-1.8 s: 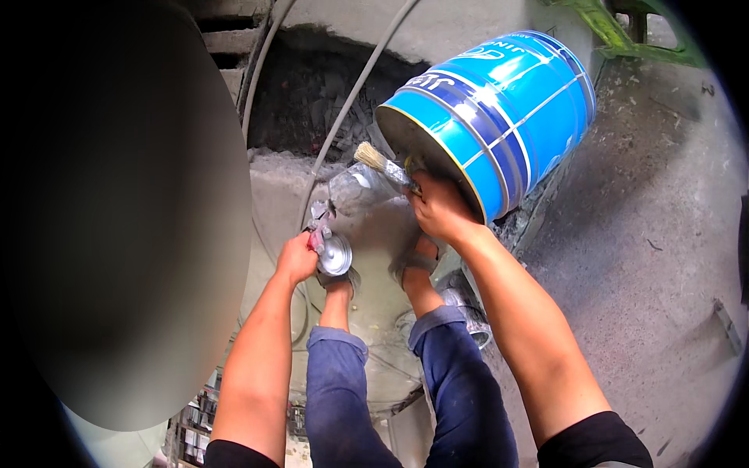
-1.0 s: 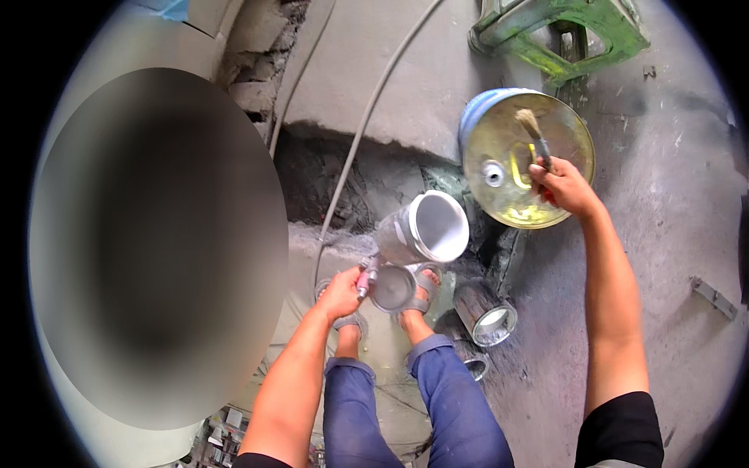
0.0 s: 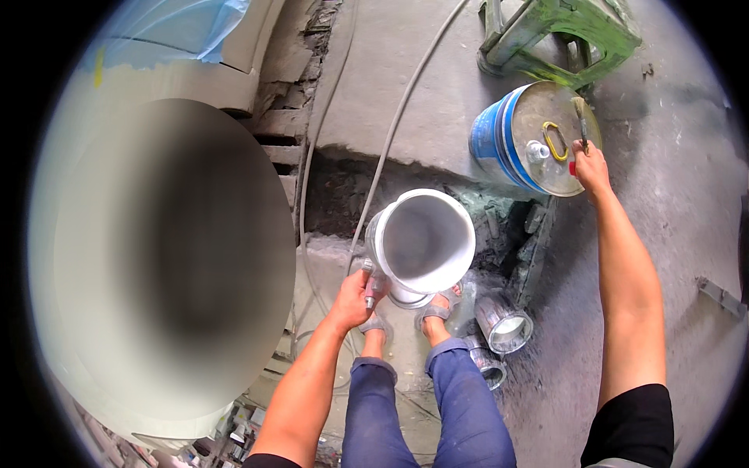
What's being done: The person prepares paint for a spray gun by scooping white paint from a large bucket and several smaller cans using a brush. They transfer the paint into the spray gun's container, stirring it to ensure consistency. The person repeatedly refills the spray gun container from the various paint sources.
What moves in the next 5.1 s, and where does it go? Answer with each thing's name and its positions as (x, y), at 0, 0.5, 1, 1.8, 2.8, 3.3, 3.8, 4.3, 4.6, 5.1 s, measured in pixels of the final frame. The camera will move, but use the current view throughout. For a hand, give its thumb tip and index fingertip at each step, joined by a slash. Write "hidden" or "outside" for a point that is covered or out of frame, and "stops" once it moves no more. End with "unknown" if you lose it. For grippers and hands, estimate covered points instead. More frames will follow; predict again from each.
wooden-handled paintbrush: (583, 126) (591, 186) (571, 239) (518, 336) (550, 333) (555, 323) (557, 322) (538, 338) (527, 329) (531, 321)
spray gun with paint cup: (410, 247) (410, 236) (413, 250) (433, 273) (411, 271) (418, 229) (446, 239) (380, 203) (415, 229) (392, 228)
round spray cup lid: (408, 297) (403, 277) (395, 289) (408, 308) (410, 391) (395, 400) (399, 416) (365, 424) (394, 416) (425, 344)
small red cap: (573, 168) (558, 164) stops
left hand: (387, 290)/(385, 277) (381, 275)/(376, 269) (371, 285)/(371, 278) (385, 303)/(390, 294) (398, 370)/(379, 357) (401, 377)/(381, 354) (408, 393)/(390, 368) (369, 387)/(356, 365) (396, 389)/(379, 370) (398, 330)/(389, 331)
right hand: (575, 141)/(580, 148) (594, 218)/(594, 220) (469, 281)/(466, 271) (538, 351)/(540, 344) (576, 347)/(565, 339) (577, 328)/(569, 325) (581, 326)/(572, 323) (577, 313)/(563, 326) (570, 312)/(558, 319) (531, 338)/(525, 324)

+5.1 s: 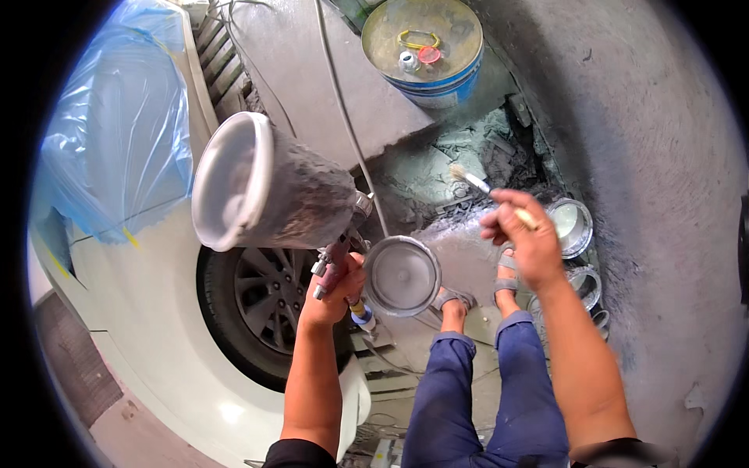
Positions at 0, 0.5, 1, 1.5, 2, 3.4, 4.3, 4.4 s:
wooden-handled paintbrush: (490, 192) (484, 229) (518, 210) (524, 186) (544, 182) (533, 187) (551, 212) (538, 217)
spray gun with paint cup: (293, 205) (367, 231) (405, 245) (413, 253) (430, 234) (395, 211) stops
round spray cup lid: (401, 276) (454, 255) (486, 229) (486, 202) (508, 196) (499, 206) (469, 222) (470, 224)
left hand: (361, 274)/(353, 278) (393, 276)/(394, 272) (395, 287)/(390, 285) (391, 300)/(390, 292) (402, 288)/(400, 279) (457, 255)/(456, 261) (441, 244)/(435, 249) (442, 244)/(436, 249)
right hand: (503, 209)/(491, 200) (481, 260)/(487, 244) (511, 235)/(516, 222) (515, 209)/(520, 199) (536, 203)/(539, 195) (528, 214)/(532, 204) (590, 207)/(571, 207) (576, 208)/(559, 210)

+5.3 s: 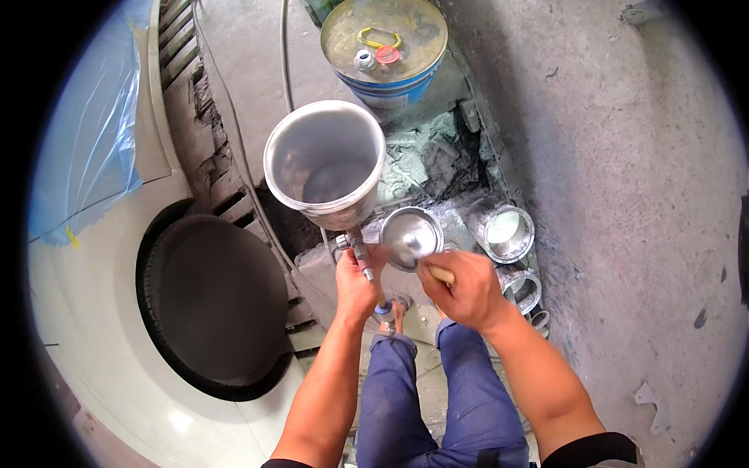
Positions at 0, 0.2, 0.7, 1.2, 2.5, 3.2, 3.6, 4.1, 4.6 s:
wooden-handled paintbrush: (426, 264) (454, 228) (436, 261) (454, 243) (418, 250) (465, 202) (486, 177) (406, 45) (406, 45)
spray gun with paint cup: (335, 185) (330, 190) (337, 190) (330, 185) (349, 169) (278, 207) (256, 215) (244, 224) (266, 216)
round spray cup lid: (411, 239) (411, 241) (412, 245) (409, 244) (394, 241) (369, 234) (358, 233) (355, 231) (385, 242)
left hand: (384, 252)/(382, 255) (383, 251)/(376, 266) (385, 250)/(373, 264) (380, 248)/(374, 254) (371, 246)/(364, 258) (344, 250)/(342, 261) (329, 253)/(329, 265) (323, 248)/(326, 259) (349, 258)/(346, 265)
right hand: (434, 262)/(437, 255) (453, 235)/(457, 235) (434, 252)/(442, 249) (455, 237)/(458, 242) (419, 253)/(421, 243) (499, 198)/(484, 201) (484, 183)/(484, 177) (421, 103)/(424, 81) (417, 261)/(413, 249)

